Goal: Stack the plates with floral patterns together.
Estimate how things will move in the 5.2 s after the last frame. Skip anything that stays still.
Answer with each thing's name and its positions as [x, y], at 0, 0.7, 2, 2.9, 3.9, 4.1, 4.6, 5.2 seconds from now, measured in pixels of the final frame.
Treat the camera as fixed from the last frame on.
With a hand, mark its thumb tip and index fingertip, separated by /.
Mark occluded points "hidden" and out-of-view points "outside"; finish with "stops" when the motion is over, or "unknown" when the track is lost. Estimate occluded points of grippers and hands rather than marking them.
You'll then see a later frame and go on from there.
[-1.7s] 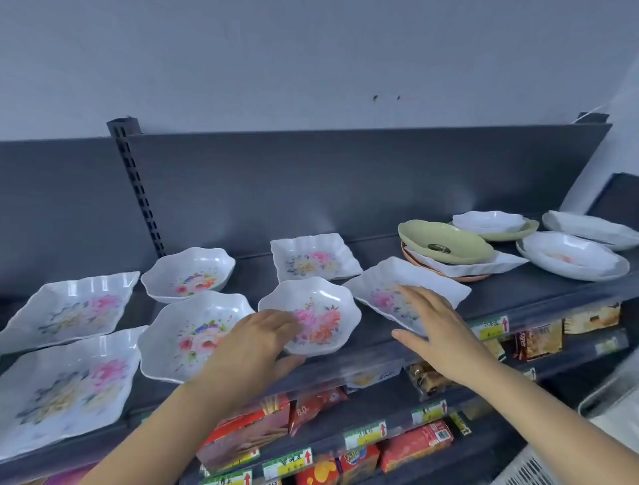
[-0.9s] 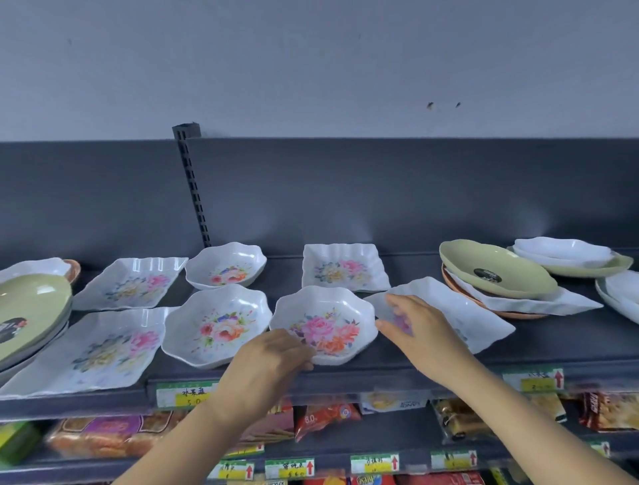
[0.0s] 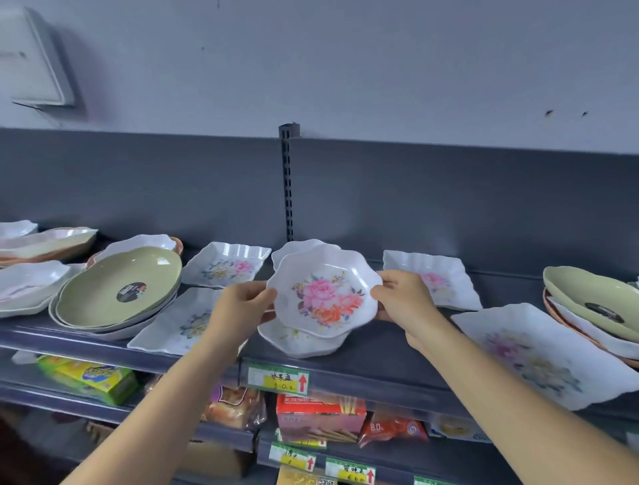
scalloped white dish with pink and orange flowers: [324, 292] [315, 317] [320, 356] [320, 356] [320, 356] [320, 356] [315, 356] [317, 340]
scalloped white floral dish: [300, 340] [300, 340] [300, 340] [300, 340] [300, 340] [300, 340] [295, 354] [305, 343]
scalloped white floral dish: [298, 249] [298, 249] [309, 259] [308, 232] [310, 311] [311, 312] [307, 313] [313, 301]
left hand: [273, 291]/[288, 294] [253, 302]/[250, 308] [274, 259]/[267, 266] [260, 229]/[268, 233] [261, 290]/[276, 279] [263, 288]/[282, 276] [267, 289]/[264, 281] [261, 289]/[260, 305]
right hand: [378, 297]/[361, 288] [358, 317]/[353, 322] [347, 261]/[355, 268] [353, 232]/[338, 226] [366, 310]/[363, 313] [366, 315]/[364, 321] [353, 320]/[345, 319] [352, 316]/[346, 317]

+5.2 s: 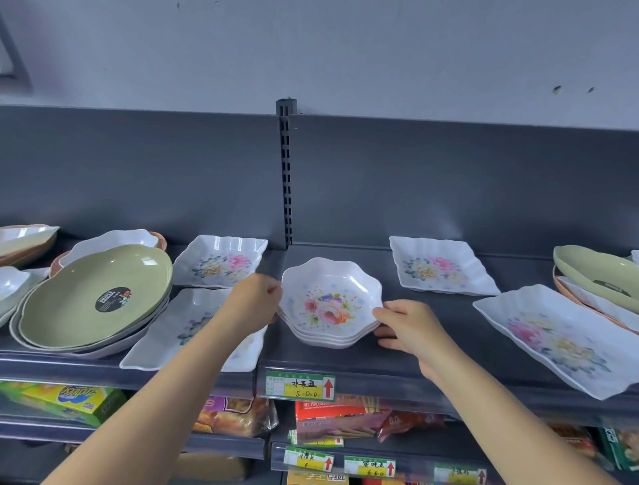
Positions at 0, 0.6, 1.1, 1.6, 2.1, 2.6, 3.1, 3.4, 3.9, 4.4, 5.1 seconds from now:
square white floral plate: [190, 329] [190, 329] [195, 336] [183, 353] [372, 283] [563, 329] [547, 318] [545, 328] [540, 343] [547, 338] [445, 248]
square white floral plate: [559, 338] [559, 338] [559, 338] [559, 338] [559, 338] [559, 338] [545, 351] [503, 367] [509, 342] [518, 338] [436, 254]
left hand: [271, 288]/[270, 305] [148, 325]/[141, 342] [135, 351]/[144, 368] [109, 383]/[132, 392] [285, 312]/[312, 313] [508, 355]/[505, 357] [496, 341]/[488, 341] [493, 340]/[489, 338] [509, 366]/[493, 336] [503, 364]/[495, 355] [400, 260]/[402, 251]
right hand: [375, 311]/[369, 313] [301, 320]/[301, 299] [246, 357]/[259, 345] [251, 367]/[251, 350] [433, 308]/[429, 293] outside outside [623, 362]/[617, 358] [615, 346]/[606, 361] [635, 361]/[638, 372] [505, 268]/[527, 272]

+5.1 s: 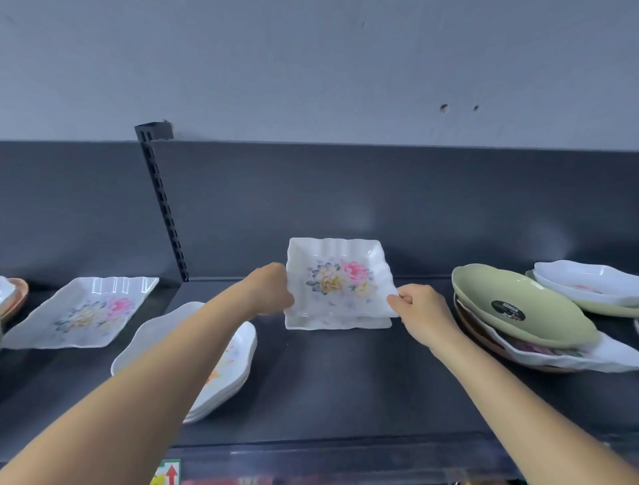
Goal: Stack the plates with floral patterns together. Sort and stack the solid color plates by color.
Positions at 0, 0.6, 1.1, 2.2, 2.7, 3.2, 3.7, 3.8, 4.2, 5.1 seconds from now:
square white floral plate: [337, 279] [337, 297] [373, 340] [396, 362] stops
square white floral plate: [337, 283] [337, 301] [365, 339] hidden hidden hidden hidden hidden hidden hidden
square white floral plate: [337, 323] [337, 303] [371, 346] hidden hidden hidden hidden hidden hidden hidden
square white floral plate: [559, 353] [559, 353] [559, 353] [559, 353] [544, 353] [534, 352] [634, 300] outside outside [486, 275]
green plate with black sticker: [521, 306] [521, 306] [521, 306] [521, 306] [519, 305] [505, 296] [500, 245] [500, 250] [515, 302] [520, 323]
left hand: [282, 298]/[277, 290] [287, 309]/[283, 307] [310, 359]/[307, 360] [431, 322]/[414, 304] [468, 279]/[445, 285] [450, 274]/[460, 278] [447, 246]/[457, 240] [448, 250]/[457, 244] [464, 289]/[471, 296] [498, 300]/[500, 301]
right hand: [395, 298]/[411, 304] [389, 316]/[400, 324] [434, 362]/[457, 372] outside [635, 342]/outside [619, 347]/[608, 346] outside outside outside [616, 300]/[598, 298]

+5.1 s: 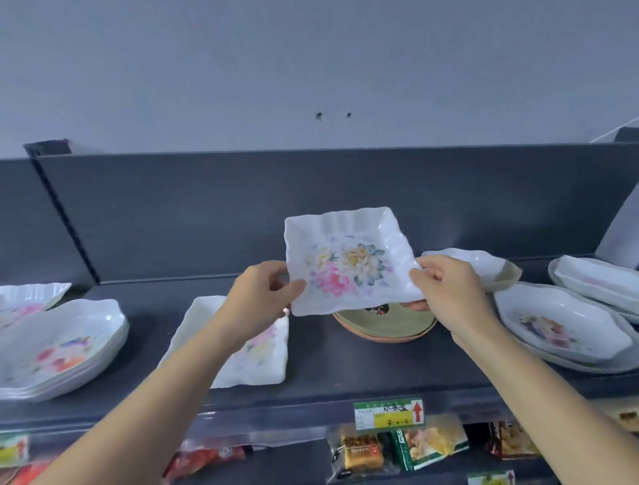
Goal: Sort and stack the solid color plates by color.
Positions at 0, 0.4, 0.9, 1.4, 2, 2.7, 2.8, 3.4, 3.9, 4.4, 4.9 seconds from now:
square white floral plate: [349, 262] [258, 303] [258, 338] [242, 333] stops
scalloped white floral dish: [474, 264] [474, 264] [474, 264] [474, 264] [474, 264] [459, 261] [468, 254] [590, 268] [578, 295] [557, 316] [549, 316]
green plate with black sticker: [502, 278] [502, 278] [502, 278] [502, 278] [502, 278] [502, 278] [502, 278] [469, 266] [481, 231] [501, 215] [502, 222]
left hand: [303, 276]/[310, 278] [181, 322]/[178, 337] [170, 347]/[163, 355] [242, 290]/[250, 270] [391, 260]/[394, 251] [409, 255]/[411, 252] [415, 254]/[419, 252] [474, 299]/[473, 293] [464, 254]/[472, 256] [474, 245]/[481, 246] [475, 249]/[482, 250]
right hand: [416, 272]/[402, 272] [299, 312]/[300, 319] [281, 344]/[285, 350] [391, 305]/[392, 298] [516, 258]/[507, 252] [498, 262]/[496, 268] [503, 258]/[504, 265] [623, 281]/[613, 298] [608, 310]/[598, 331] [584, 342]/[568, 343] outside

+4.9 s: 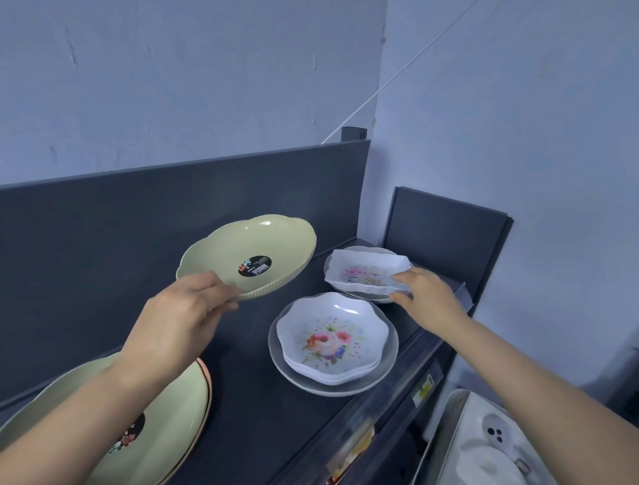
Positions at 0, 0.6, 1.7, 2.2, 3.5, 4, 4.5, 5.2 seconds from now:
green plate with black sticker: [125, 430] [125, 430] [125, 430] [125, 430] [125, 430] [125, 430] [52, 453] outside
orange plate with black sticker: [205, 415] [205, 415] [205, 415] [205, 415] [205, 415] [205, 415] [175, 431] [259, 284]
green plate with black sticker: [248, 257] [235, 279] hidden hidden [88, 415] [118, 419] [67, 423] [51, 441]
square white floral plate: [367, 271] [364, 271] outside outside outside stops
left hand: [226, 301]/[236, 299] [218, 318]/[231, 311] unknown
right hand: [392, 291]/[391, 271] [386, 282]/[383, 292] outside outside [192, 390]/[155, 377] [202, 395]/[195, 389] [199, 396]/[191, 391] [312, 311]/[292, 295]

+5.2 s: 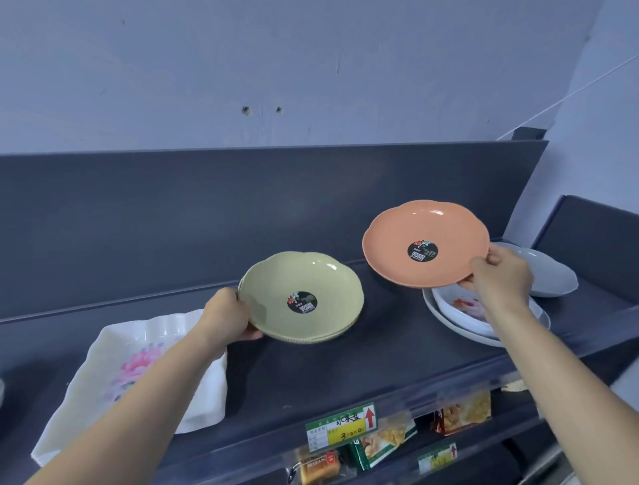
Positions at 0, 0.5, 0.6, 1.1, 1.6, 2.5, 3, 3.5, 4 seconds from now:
green plate with black sticker: [302, 305] [320, 326] [336, 331] [336, 331] [336, 331] [336, 331] [336, 331] [336, 331] hidden
orange plate with black sticker: [425, 244] [423, 250] [419, 252] [411, 252] [407, 232] [405, 228] [396, 227] [314, 219] outside
scalloped white floral dish: [462, 304] [462, 304] [462, 304] [462, 304] [462, 304] [484, 286] [485, 277] [444, 247] [222, 276]
green plate with black sticker: [302, 295] [310, 319] stops
scalloped white floral dish: hidden hidden hidden hidden hidden [466, 333] [463, 326] [428, 289] [236, 323]
left hand: [244, 311]/[257, 315] [258, 317]/[256, 325] [270, 297]/[260, 308] [368, 243]/[373, 247] [370, 228]/[377, 230] [370, 222]/[372, 225] [360, 221]/[360, 223] [275, 218]/[277, 219] outside
right hand: [481, 266]/[465, 251] [482, 271]/[464, 257] [476, 273]/[461, 256] [473, 267]/[462, 260] [539, 330]/[538, 327] [526, 312]/[538, 314] [518, 279]/[528, 288] [471, 252]/[465, 253] [283, 264]/[274, 259]

